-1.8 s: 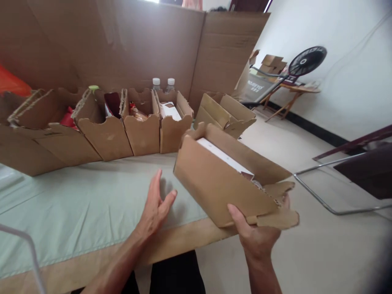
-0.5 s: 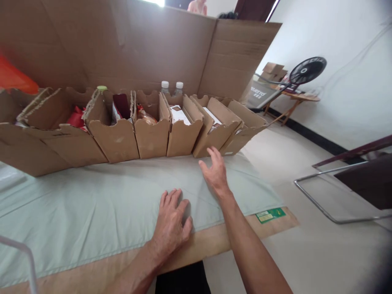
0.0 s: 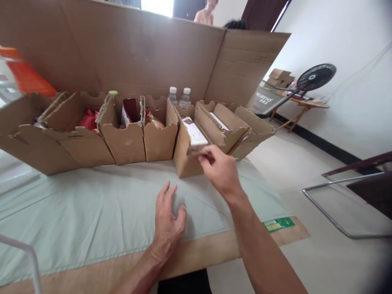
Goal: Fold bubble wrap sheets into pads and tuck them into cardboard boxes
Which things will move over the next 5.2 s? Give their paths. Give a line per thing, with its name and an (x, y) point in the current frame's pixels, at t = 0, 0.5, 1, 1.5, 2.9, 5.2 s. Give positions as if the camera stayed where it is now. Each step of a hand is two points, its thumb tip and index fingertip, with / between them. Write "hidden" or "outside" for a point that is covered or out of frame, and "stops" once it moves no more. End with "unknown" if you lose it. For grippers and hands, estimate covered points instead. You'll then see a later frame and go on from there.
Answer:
cardboard box with white and brown carton: (191, 143) (257, 220) (156, 159) (154, 155) stops
long bubble wrap sheet: hidden hidden hidden hidden (125, 229) (125, 258)
left hand: (179, 206)/(178, 187) (193, 223)/(188, 193) (127, 179)/(125, 169) (94, 218)/(96, 201) (103, 231)/(116, 219) (37, 275)/(80, 249)
right hand: (201, 154)/(199, 153) (291, 266)/(302, 239) (179, 177)/(181, 167) (129, 211)/(122, 209) (130, 206)/(136, 197) (181, 218)/(182, 206)

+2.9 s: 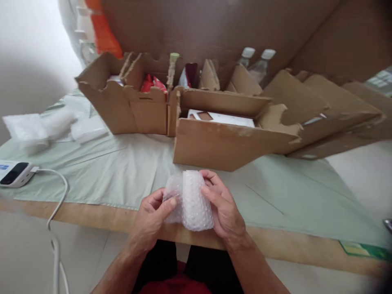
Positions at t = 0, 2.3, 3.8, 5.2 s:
long bubble wrap sheet: (191, 200) (198, 227) (205, 200) (156, 179)
left hand: (176, 196)/(178, 188) (139, 216)/(155, 205) (148, 193)/(142, 191) (148, 200)/(136, 180)
right hand: (200, 181)/(198, 173) (257, 210)/(249, 196) (254, 200)/(251, 194) (189, 227)/(183, 202)

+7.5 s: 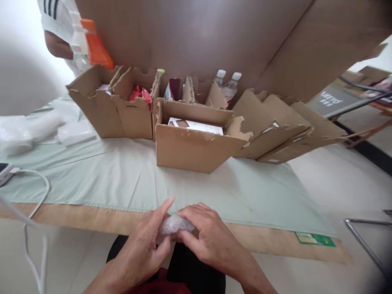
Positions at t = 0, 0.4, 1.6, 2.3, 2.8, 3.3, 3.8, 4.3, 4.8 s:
cardboard box with white and brown carton: (197, 139) (197, 139) (197, 139) (197, 139) (196, 141) (133, 120) (271, 190) (265, 159) (257, 148)
long bubble wrap sheet: (176, 225) (254, 114) (229, 125) (225, 134) (222, 141) (222, 141) (222, 141) (222, 141) hidden
left hand: (167, 233)/(172, 198) (164, 205)/(169, 191) (165, 207)/(172, 198) (161, 200)/(164, 190) (178, 158)/(165, 139) (124, 151)/(91, 120) (215, 170)/(209, 148) (230, 197)/(224, 174) (225, 212)/(222, 177)
right hand: (181, 228)/(179, 230) (268, 117)/(274, 102) (233, 123)/(233, 121) (242, 119)/(238, 127) (214, 163)/(216, 156) (187, 161)/(199, 135) (259, 237)/(275, 231) (245, 195)/(256, 191) (239, 185)/(254, 188)

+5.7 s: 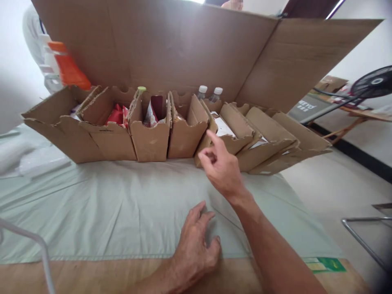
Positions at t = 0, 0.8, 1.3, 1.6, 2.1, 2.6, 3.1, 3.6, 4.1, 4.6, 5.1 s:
cardboard box with orange snack bag: (186, 127) (189, 153) (190, 173) (188, 170) (187, 168) (189, 170) (185, 168) (188, 165) stops
short bubble wrap sheet: (44, 162) (44, 162) (44, 162) (44, 162) (44, 162) (44, 162) (44, 162) (44, 162) (44, 162) (19, 160) (128, 236)
left hand: (214, 242)/(215, 215) (169, 237)/(156, 201) (162, 214)/(147, 187) (159, 209)/(144, 184) (152, 205)/(140, 184) (154, 206)/(142, 184) (155, 207)/(143, 184) (155, 208)/(144, 185) (96, 222)/(98, 202) (88, 227)/(93, 210) (74, 248)/(111, 225)

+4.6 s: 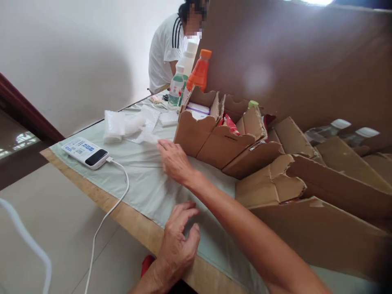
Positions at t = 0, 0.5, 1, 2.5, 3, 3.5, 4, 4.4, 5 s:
short bubble wrap sheet: (149, 138) (262, 275) outside (271, 292) outside outside outside outside outside
left hand: (192, 224)/(199, 212) (234, 263)/(236, 246) outside (241, 259)/(234, 237) (249, 264)/(245, 245) outside outside/(257, 287) outside outside
right hand: (164, 157)/(156, 149) outside/(294, 284) outside outside/(320, 290) outside outside outside outside outside

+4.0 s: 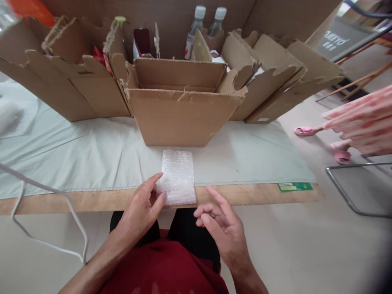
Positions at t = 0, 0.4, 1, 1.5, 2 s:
right hand: (202, 211)/(202, 189) (188, 203)/(180, 197) (189, 196)/(182, 190) (185, 187)/(181, 178) (184, 180)/(179, 173)

